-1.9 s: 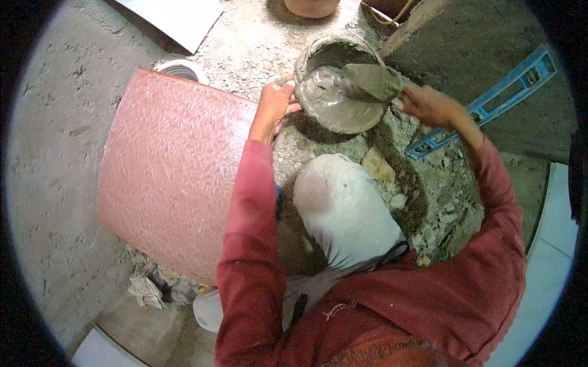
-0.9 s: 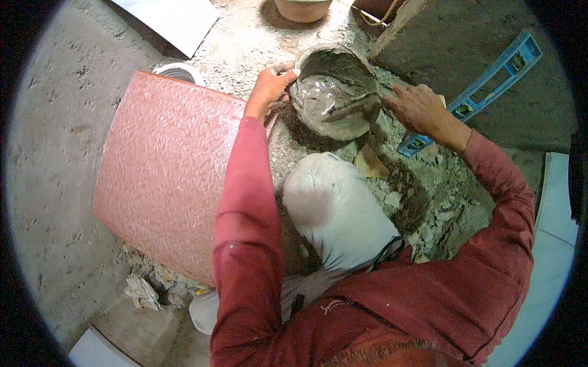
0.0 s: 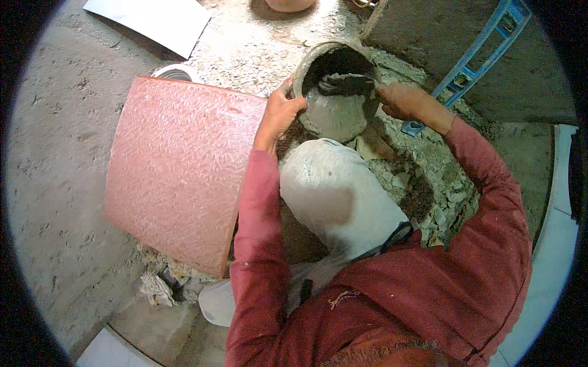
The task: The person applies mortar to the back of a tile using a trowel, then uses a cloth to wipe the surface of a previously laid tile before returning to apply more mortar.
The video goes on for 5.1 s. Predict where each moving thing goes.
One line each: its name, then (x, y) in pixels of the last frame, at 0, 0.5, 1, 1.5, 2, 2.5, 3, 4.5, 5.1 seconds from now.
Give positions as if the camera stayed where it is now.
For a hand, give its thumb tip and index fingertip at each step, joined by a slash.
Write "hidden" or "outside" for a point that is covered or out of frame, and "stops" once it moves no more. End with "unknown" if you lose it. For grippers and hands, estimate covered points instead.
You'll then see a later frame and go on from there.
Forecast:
mortar-coated bucket: (336, 91) (296, 59) (298, 54) (301, 55) (296, 51) (299, 55) (293, 58) (97, 283) (100, 275)
trowel with wooden handle: (371, 82) (310, 52) (315, 48) (327, 92) (322, 25) (328, 43) (309, 84) (127, 121) (142, 151)
left hand: (306, 99)/(302, 75) (271, 78)/(265, 61) (277, 70)/(272, 51) (285, 71)/(277, 51) (282, 67)/(272, 50) (289, 71)/(280, 49) (282, 84)/(265, 64) (132, 309)/(119, 300) (133, 296)/(122, 288)
right hand: (385, 104)/(382, 91) (325, 67)/(325, 64) (330, 59)/(331, 58) (328, 102)/(334, 102) (335, 43)/(337, 42) (338, 55)/(341, 52) (316, 93)/(310, 84) (152, 130)/(153, 126) (160, 159)/(158, 149)

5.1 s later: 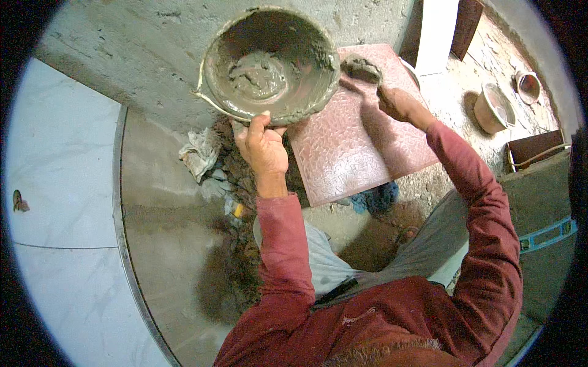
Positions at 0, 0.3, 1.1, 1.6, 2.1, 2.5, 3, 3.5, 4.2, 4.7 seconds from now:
mortar-coated bucket: (269, 67) (267, 69) (298, 73) (314, 71) (319, 69) (328, 70) (318, 68) (318, 68) (325, 59) (321, 58)
trowel with wooden handle: (378, 82) (379, 53) (320, 38) (342, 31) (344, 47) (345, 52) (355, 78) (345, 83) (354, 28) (383, 69)
left hand: (264, 114)/(255, 99) (266, 116)/(255, 102) (277, 122)/(270, 106) (300, 115)/(284, 94) (303, 115)/(285, 91) (313, 111)/(295, 88) (313, 108)/(290, 84) (325, 105)/(298, 84) (324, 100)/(297, 75) (321, 102)/(292, 77)
right hand: (381, 100)/(385, 95) (381, 73)/(381, 76) (346, 66)/(338, 54) (361, 50)/(369, 47) (361, 70)/(357, 57) (365, 78)/(362, 67) (365, 85)/(360, 72) (352, 92)/(355, 86) (368, 56)/(371, 50) (385, 83)/(393, 83)

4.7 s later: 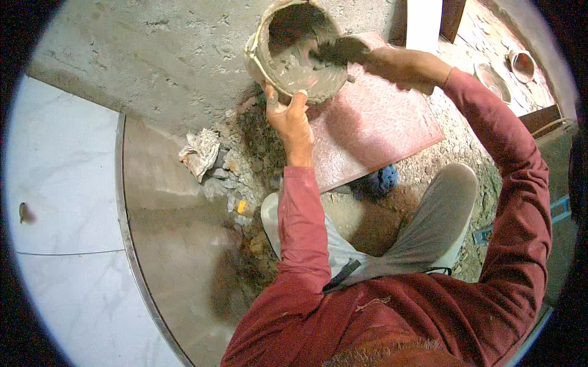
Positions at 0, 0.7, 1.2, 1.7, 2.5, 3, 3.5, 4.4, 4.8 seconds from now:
mortar-coated bucket: (299, 51) (303, 55) (321, 61) (324, 56) (230, 73) (226, 68) (224, 74) (267, 55) (284, 55)
trowel with wooden handle: (362, 55) (332, 66) (340, 82) (333, 83) (342, 37) (341, 65) (349, 31) (296, 66) (290, 46)
left hand: (303, 93)/(274, 72) (294, 102)/(274, 82) (301, 108)/(279, 80) (305, 102)/(299, 90) (241, 107)/(223, 98) (230, 115)/(213, 106) (233, 116)/(218, 106) (263, 104)/(253, 90) (284, 100)/(260, 81)
right hand: (365, 68)/(373, 67) (346, 74)/(352, 75) (342, 85)/(351, 98) (335, 77)/(337, 98) (348, 61)/(346, 54) (341, 78)/(346, 72) (346, 51)/(348, 53) (320, 81)/(319, 76) (315, 59)/(313, 55)

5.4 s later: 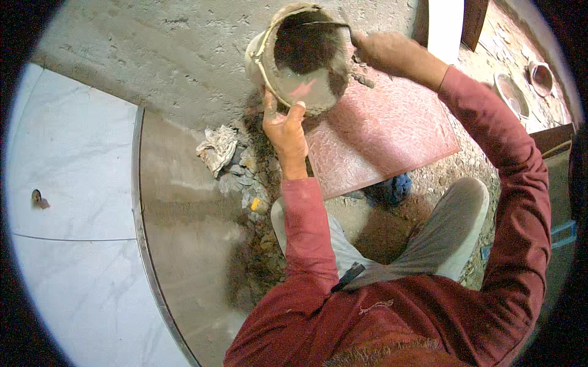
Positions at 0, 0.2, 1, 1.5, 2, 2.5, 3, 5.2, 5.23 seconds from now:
mortar-coated bucket: (301, 60) (299, 58) (303, 58) (313, 62) (320, 57) (308, 56) (306, 60) (283, 60) (281, 59)
trowel with wooden handle: (347, 27) (338, 81) (335, 30) (359, 55) (365, 33) (329, 36) (333, 43) (293, 88) (291, 87)
left hand: (301, 104)/(274, 83) (305, 103)/(277, 82) (302, 101)/(274, 81) (299, 101)/(295, 87) (303, 102)/(299, 98) (295, 105)/(286, 98) (303, 106)/(280, 83) (275, 113)/(261, 95) (276, 111)/(261, 94)
right hand: (359, 57)/(362, 47) (352, 94)/(360, 89) (353, 45)/(362, 39) (370, 78)/(372, 63) (374, 62)/(372, 50) (356, 58)/(351, 50) (352, 62)/(351, 53) (304, 79)/(299, 104) (303, 78)/(296, 102)

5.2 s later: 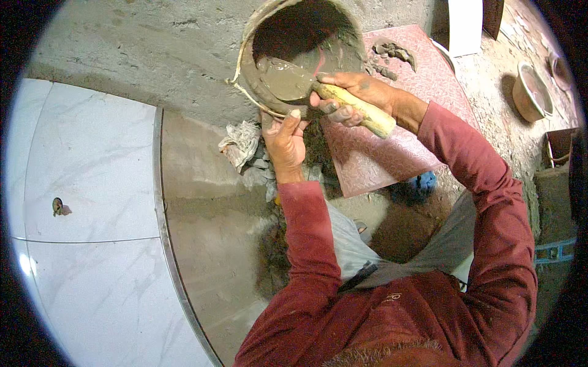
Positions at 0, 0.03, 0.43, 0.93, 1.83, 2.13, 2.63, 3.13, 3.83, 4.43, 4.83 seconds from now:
mortar-coated bucket: (302, 55) (300, 55) (293, 45) (243, 82) (263, 74) (283, 66) (290, 61) (278, 67) (286, 64) (291, 59) (276, 66)
trowel with wooden handle: (313, 85) (311, 85) (307, 73) (402, 58) (390, 56) (384, 42) (385, 97) (410, 56) (402, 51) (378, 40) (371, 82)
left hand: (297, 111)/(281, 92) (298, 109)/(282, 91) (291, 93)/(293, 87) (250, 121)/(244, 112) (268, 117)/(255, 106) (272, 114)/(265, 100) (296, 103)/(266, 92) (276, 107)/(273, 94) (281, 108)/(279, 92) (281, 108)/(284, 86) (279, 107)/(274, 89)
right hand: (325, 75)/(321, 102) (324, 74)/(318, 101) (326, 63)/(307, 93) (402, 75)/(407, 67) (398, 72)/(405, 74) (392, 55)/(401, 63) (393, 107)/(393, 109) (413, 72)/(418, 67) (405, 73)/(410, 65) (386, 64)/(388, 67) (381, 113)/(379, 103)

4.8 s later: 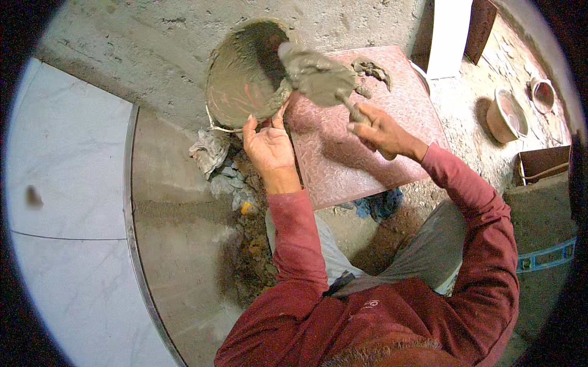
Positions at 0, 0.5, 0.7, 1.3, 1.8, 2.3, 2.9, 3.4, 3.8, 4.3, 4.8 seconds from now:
mortar-coated bucket: (253, 75) (240, 70) (248, 70) (266, 66) (244, 74) (268, 81) (268, 71) (276, 69) (281, 65) (285, 66) (289, 64)
trowel with wooden handle: (345, 99) (358, 66) (354, 85) (333, 103) (384, 73) (299, 27) (336, 82) (338, 66) (288, 69) (305, 75) (321, 59)
left hand: (252, 117)/(248, 98) (255, 121)/(222, 103) (258, 122)/(223, 103) (268, 116)/(238, 95) (252, 117)/(224, 99) (278, 117)/(251, 95) (279, 118)/(253, 93) (274, 113)/(248, 97) (284, 114)/(255, 93) (279, 118)/(255, 97) (295, 113)/(271, 88)
right hand: (351, 129)/(350, 119) (363, 77)/(372, 81) (357, 88)/(370, 97) (350, 91)/(358, 113) (387, 91)/(392, 85) (331, 41)/(323, 31) (338, 88)/(348, 93) (338, 71)/(342, 78) (316, 79)/(316, 75) (342, 84)/(333, 74) (335, 85)/(331, 69)

